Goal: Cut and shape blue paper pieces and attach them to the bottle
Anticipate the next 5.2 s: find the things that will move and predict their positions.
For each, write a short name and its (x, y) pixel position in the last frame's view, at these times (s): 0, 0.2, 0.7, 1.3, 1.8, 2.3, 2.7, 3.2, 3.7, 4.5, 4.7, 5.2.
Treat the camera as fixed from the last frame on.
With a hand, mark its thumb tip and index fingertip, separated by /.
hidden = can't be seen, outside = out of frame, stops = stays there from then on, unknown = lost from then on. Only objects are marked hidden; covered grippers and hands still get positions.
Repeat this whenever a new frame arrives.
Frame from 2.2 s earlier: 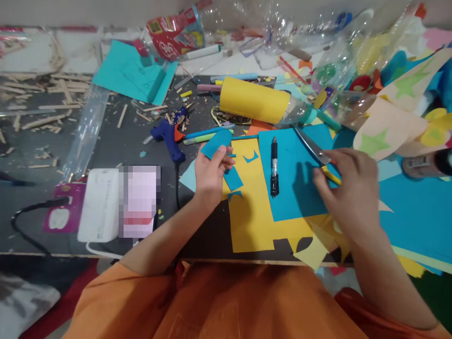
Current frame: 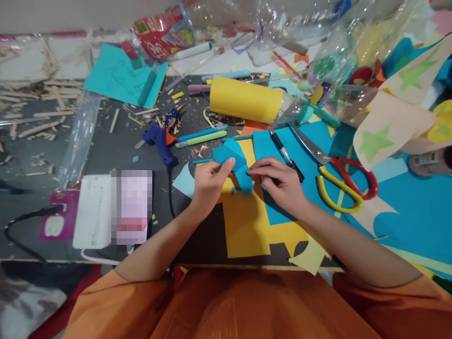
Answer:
blue rounded paper strip: (229, 153) (243, 175) (256, 181) (246, 174) (237, 169) (244, 174) (246, 171) stops
blue rounded paper strip: (244, 180) (244, 186) (257, 181) (257, 174) (262, 171) (259, 174) (257, 171) (274, 172) (275, 170) (272, 172) stops
left hand: (238, 158)/(233, 176) (247, 169)/(244, 167) (255, 181)/(244, 148) (247, 171)/(238, 155) (248, 168)/(241, 167) (250, 175)/(245, 169) (246, 170)/(240, 163) (243, 167)/(240, 165) (247, 169)/(237, 174) (255, 175)/(242, 177) (255, 175)/(243, 177) (252, 173)/(242, 176)
right hand: (261, 173)/(246, 180) (262, 168)/(258, 170) (254, 170)/(257, 155) (254, 171)/(259, 183) (258, 168)/(260, 180) (255, 173)/(253, 170) (250, 181)/(256, 177) (256, 171)/(265, 188) stops

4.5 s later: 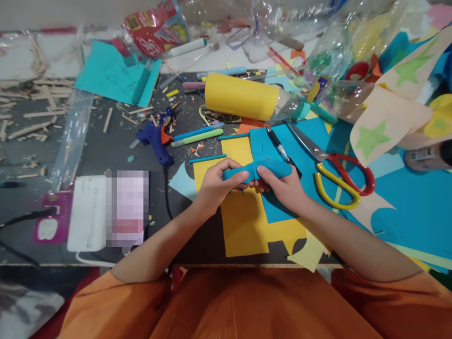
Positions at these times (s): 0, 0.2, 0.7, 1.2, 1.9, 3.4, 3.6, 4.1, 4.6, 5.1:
blue rounded paper strip: (242, 173) (243, 174) (244, 172) (245, 172) (244, 173) (246, 176) (246, 177) (241, 174) (244, 171) (248, 161)
blue rounded paper strip: (269, 169) (269, 170) (267, 170) (268, 169) (268, 169) (268, 175) (266, 176) (266, 172) (271, 168) (277, 160)
dark blue hot glue gun: (154, 137) (154, 137) (154, 137) (154, 137) (154, 137) (154, 137) (154, 137) (154, 137) (154, 135) (126, 122)
left hand: (251, 173)/(239, 175) (252, 174)/(240, 176) (249, 171)/(239, 174) (248, 172)/(238, 174) (247, 172)/(239, 172) (253, 178)/(241, 163) (249, 177)/(241, 162) (210, 147)/(204, 134) (165, 145)/(156, 154) (167, 153)/(156, 149)
right hand: (256, 166)/(261, 187) (254, 169)/(263, 189) (255, 168)/(260, 187) (255, 171)/(262, 188) (254, 170)/(262, 189) (250, 175)/(263, 191) (250, 172)/(265, 190) (256, 168)/(265, 190) (259, 164)/(267, 187) (262, 154)/(268, 179)

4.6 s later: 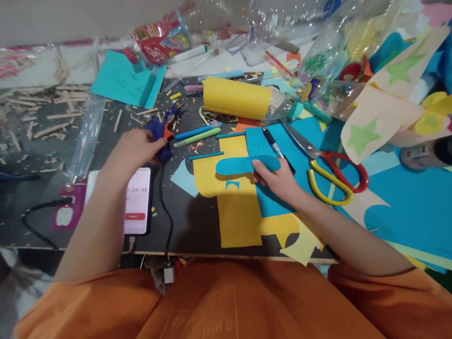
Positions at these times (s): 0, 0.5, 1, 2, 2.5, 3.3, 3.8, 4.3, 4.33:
blue rounded paper strip: (238, 167) (242, 157) (248, 152) (247, 152) (246, 152) (247, 156) (244, 159) stops
blue rounded paper strip: (263, 164) (268, 156) (271, 150) (269, 152) (268, 153) (266, 155) (264, 157) stops
dark blue hot glue gun: (158, 134) (132, 121) (189, 160) (213, 168) (214, 168) (211, 166) (209, 164) stops
left hand: (167, 144)/(159, 151) (167, 149)/(157, 145) (197, 172)/(195, 180) (215, 178)/(213, 181) (216, 178)/(213, 181) (214, 177)/(210, 178) (212, 175)/(206, 183) stops
right hand: (251, 159)/(259, 181) (254, 151)/(261, 175) (256, 146)/(263, 168) (255, 148)/(262, 168) (255, 148)/(261, 168) (253, 151)/(260, 171) (252, 153)/(259, 172) stops

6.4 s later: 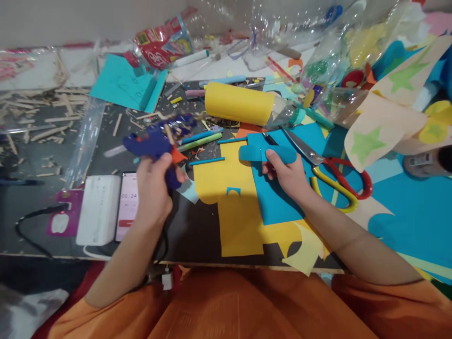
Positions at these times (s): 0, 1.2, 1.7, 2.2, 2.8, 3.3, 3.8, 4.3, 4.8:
blue rounded paper strip: (256, 153) (239, 169) (232, 168) (233, 166) (229, 173) (229, 174) stops
blue rounded paper strip: (278, 153) (271, 166) (271, 163) (275, 160) (258, 175) stops
dark blue hot glue gun: (157, 144) (160, 131) stops
left hand: (173, 152)/(166, 159) (233, 164)/(232, 166) (232, 166)/(219, 171) (229, 165)/(216, 173) (234, 172)/(221, 181) (238, 172)/(223, 181) (239, 173)/(225, 182) (243, 174)/(229, 182) (246, 176)/(234, 182)
right hand: (263, 147)/(266, 170) (253, 163)/(256, 187) (254, 160)/(262, 180) (262, 155)/(269, 157) (244, 174)/(267, 187) (243, 174)/(264, 187) stops

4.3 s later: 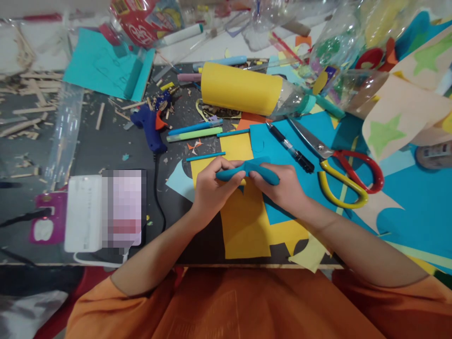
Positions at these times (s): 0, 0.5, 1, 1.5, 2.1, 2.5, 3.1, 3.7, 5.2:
blue rounded paper strip: (234, 172) (235, 173) (236, 176) (252, 182) (259, 181) (247, 164) (249, 163) (243, 178) (250, 184)
blue rounded paper strip: (263, 173) (263, 173) (265, 173) (266, 176) (261, 182) (249, 163) (250, 163) (243, 178) (250, 184)
left hand: (249, 171)/(232, 179) (252, 173)/(238, 180) (221, 157)/(234, 170) (249, 170)/(242, 172) (252, 174)/(243, 175) (235, 162)/(228, 165) (238, 166)/(231, 164) (240, 169)/(236, 175) (242, 172)/(238, 178)
right hand: (249, 172)/(271, 185) (248, 173)/(270, 185) (250, 172)/(271, 185) (248, 176)/(259, 189) (249, 179)/(256, 191) (268, 158)/(260, 161) (257, 162)/(269, 178) (248, 181)/(256, 187) (254, 174)/(258, 175)

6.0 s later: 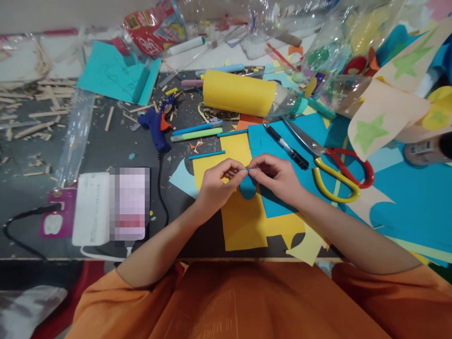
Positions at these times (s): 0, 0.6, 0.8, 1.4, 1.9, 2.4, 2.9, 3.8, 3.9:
blue rounded paper strip: (248, 185) (247, 184) (247, 180) (247, 185) (247, 182) (246, 179) (246, 183) (238, 175) (241, 177)
blue rounded paper strip: (248, 185) (247, 184) (247, 180) (247, 185) (247, 182) (246, 179) (246, 183) (238, 175) (241, 177)
left hand: (246, 172)/(243, 176) (245, 171)/(242, 176) (242, 170)/(239, 174) (243, 173)/(241, 177) (243, 171)/(240, 175) (241, 169)/(238, 173) (245, 174)/(243, 177) (233, 164)/(231, 170) (234, 165)/(232, 170)
right hand: (248, 172)/(251, 172) (247, 171)/(251, 174) (249, 166)/(254, 171) (246, 173)/(249, 175) (247, 170)/(252, 174) (248, 168)/(253, 172) (246, 172)/(248, 177) (260, 155)/(266, 162) (260, 153)/(263, 164)

